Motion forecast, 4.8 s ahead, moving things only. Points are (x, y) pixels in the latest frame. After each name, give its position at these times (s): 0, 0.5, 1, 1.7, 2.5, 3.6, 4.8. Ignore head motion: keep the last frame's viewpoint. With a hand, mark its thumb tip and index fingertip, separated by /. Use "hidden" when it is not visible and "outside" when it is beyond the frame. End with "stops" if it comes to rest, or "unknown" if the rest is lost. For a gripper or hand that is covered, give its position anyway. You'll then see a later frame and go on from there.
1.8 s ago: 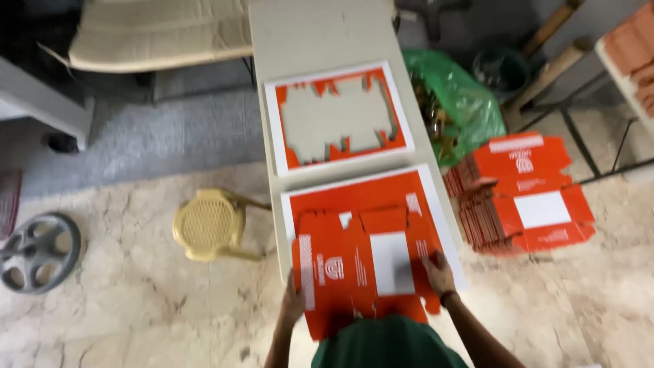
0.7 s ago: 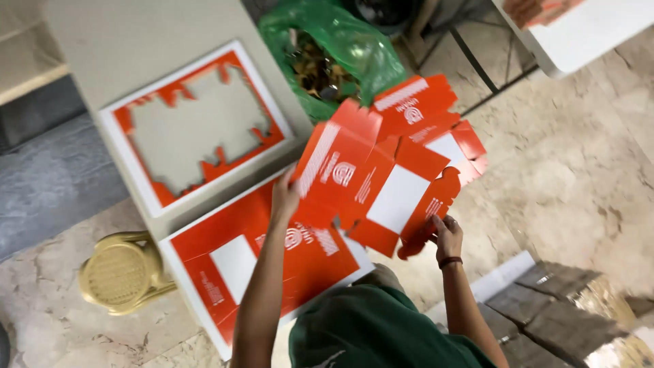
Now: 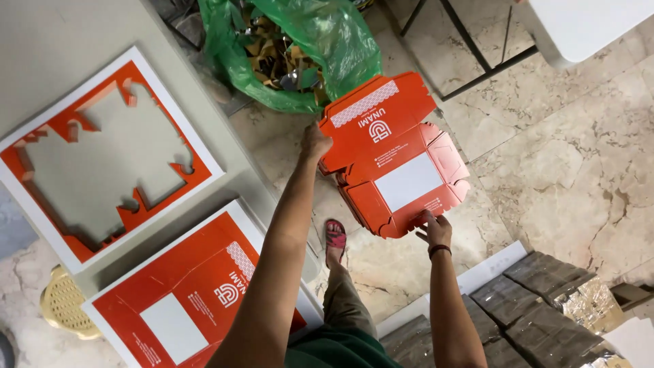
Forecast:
orange die-cut box blank: (201, 310) (201, 310) (213, 304) (219, 304) (213, 301) (202, 312) (206, 340)
white-edged orange cardboard sheet frame: (201, 310) (201, 310) (215, 304) (218, 305) (211, 305) (199, 314) (204, 343)
left hand: (330, 139)/(317, 123) (321, 142)/(307, 120) (147, 307)/(127, 300) (136, 287)/(128, 278) (129, 285)/(117, 274) (115, 366)/(137, 352) (224, 364)/(180, 358)
right hand: (426, 209)/(433, 212) (435, 218)/(427, 224) (325, 298)/(324, 292) (304, 295)/(320, 287) (310, 303)/(319, 305) (310, 308)/(321, 298) (290, 349)/(309, 331)

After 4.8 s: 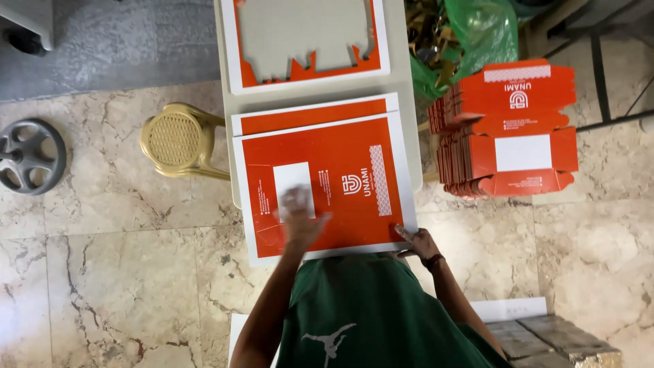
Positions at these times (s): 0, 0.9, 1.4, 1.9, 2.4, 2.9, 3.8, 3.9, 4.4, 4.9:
orange die-cut box blank: (325, 188) (322, 189) (319, 175) (320, 177) (328, 182) (333, 176) (317, 176) (318, 178) (325, 178) (326, 172)
white-edged orange cardboard sheet frame: (325, 188) (322, 189) (322, 175) (320, 175) (331, 180) (335, 176) (324, 175) (320, 177) (328, 179) (328, 171)
left hand: (329, 214)/(306, 186) (355, 200)/(369, 155) (354, 180)/(369, 149) (321, 209)/(347, 180) (332, 221)/(354, 189) (340, 217)/(361, 185) (313, 226)/(325, 192) (299, 225)/(310, 195) (264, 226)/(290, 199) (271, 221)/(294, 194)
right hand: (394, 225)/(400, 230) (406, 152)/(401, 163) (372, 129)/(368, 134) (424, 207)/(434, 218) (362, 229)/(370, 228) (355, 221)/(365, 212) (327, 230)/(334, 221) (317, 231)/(323, 240) (291, 239)/(297, 240) (303, 245)/(300, 240)

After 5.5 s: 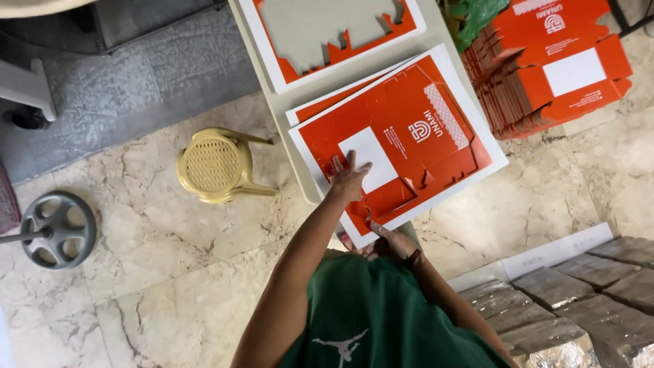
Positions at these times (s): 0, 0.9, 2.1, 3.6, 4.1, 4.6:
orange die-cut box blank: (394, 145) (404, 165) (386, 160) (389, 150) stops
white-edged orange cardboard sheet frame: (396, 145) (404, 165) (388, 159) (386, 143) (390, 143) (390, 147)
left hand: (357, 191)/(369, 160) (345, 167)/(340, 161) (456, 199)/(451, 172) (444, 176)/(446, 134) (411, 193)/(407, 152) (410, 192)/(407, 148)
right hand: (362, 217)/(366, 216) (417, 228)/(419, 233) (458, 172)/(455, 186) (462, 179)/(463, 173) (440, 178)/(433, 189) (422, 204)/(416, 194)

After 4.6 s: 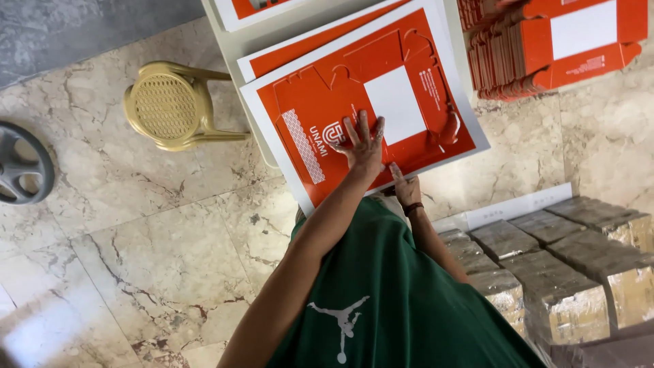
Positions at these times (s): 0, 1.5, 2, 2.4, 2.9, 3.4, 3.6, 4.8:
left hand: (379, 168)/(381, 120) (315, 182)/(280, 183) (311, 180)/(284, 182) (304, 168)/(274, 165) (304, 167)/(273, 158) (310, 172)/(281, 164) (305, 171)/(274, 165) (299, 171)/(265, 160)
right hand: (393, 177)/(389, 166) (457, 117)/(474, 113) (452, 115)/(469, 121) (450, 119)/(468, 120) (451, 118)/(467, 113) (447, 138)/(474, 126) (445, 139)/(478, 125) (457, 102)/(484, 93)

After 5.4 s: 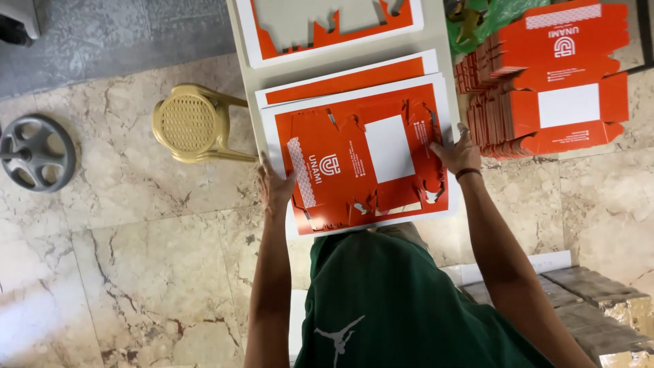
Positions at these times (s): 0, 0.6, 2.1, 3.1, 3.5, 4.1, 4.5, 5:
white-edged orange cardboard sheet frame: (360, 158) (366, 166) (356, 161) (360, 154) (357, 157) (345, 57) (338, 3) (338, 15)
left hand: (293, 172)/(259, 151) (295, 122)/(295, 106) (282, 149)/(255, 127) (297, 204)/(279, 204) (293, 206)/(272, 197) (262, 97)/(238, 86) (264, 30)/(243, 18) (265, 30)/(249, 29)
right hand: (434, 146)/(460, 130) (428, 109)/(425, 80) (447, 184)/(469, 186) (429, 155)/(455, 148) (432, 156)/(452, 151) (429, 46)/(449, 38) outside outside

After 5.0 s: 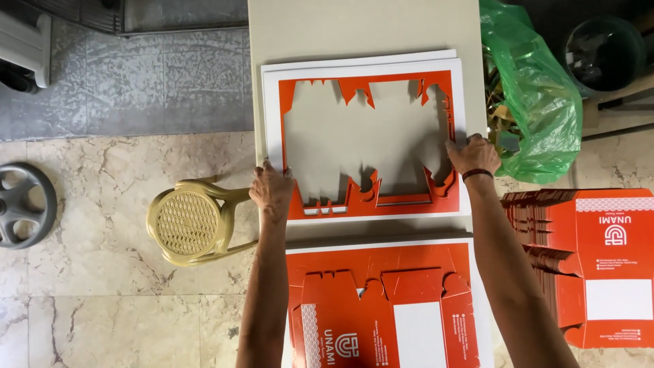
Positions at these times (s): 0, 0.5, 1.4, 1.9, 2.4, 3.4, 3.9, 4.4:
orange die-cut box blank: (385, 337) (385, 337) (385, 337) (385, 337) (385, 337) (385, 337) (375, 329) outside
left hand: (287, 171)/(269, 164) (286, 170)/(269, 164) (287, 170)/(265, 153) (275, 165)/(248, 150) (303, 192)/(286, 156) (308, 306)/(282, 281) (308, 351)/(290, 328) outside
right hand: (447, 144)/(471, 148) (456, 136)/(477, 134) (461, 135)/(481, 123) (466, 128)/(490, 115) (426, 152)/(451, 128) (466, 300)/(480, 281) (456, 338)/(473, 325) outside

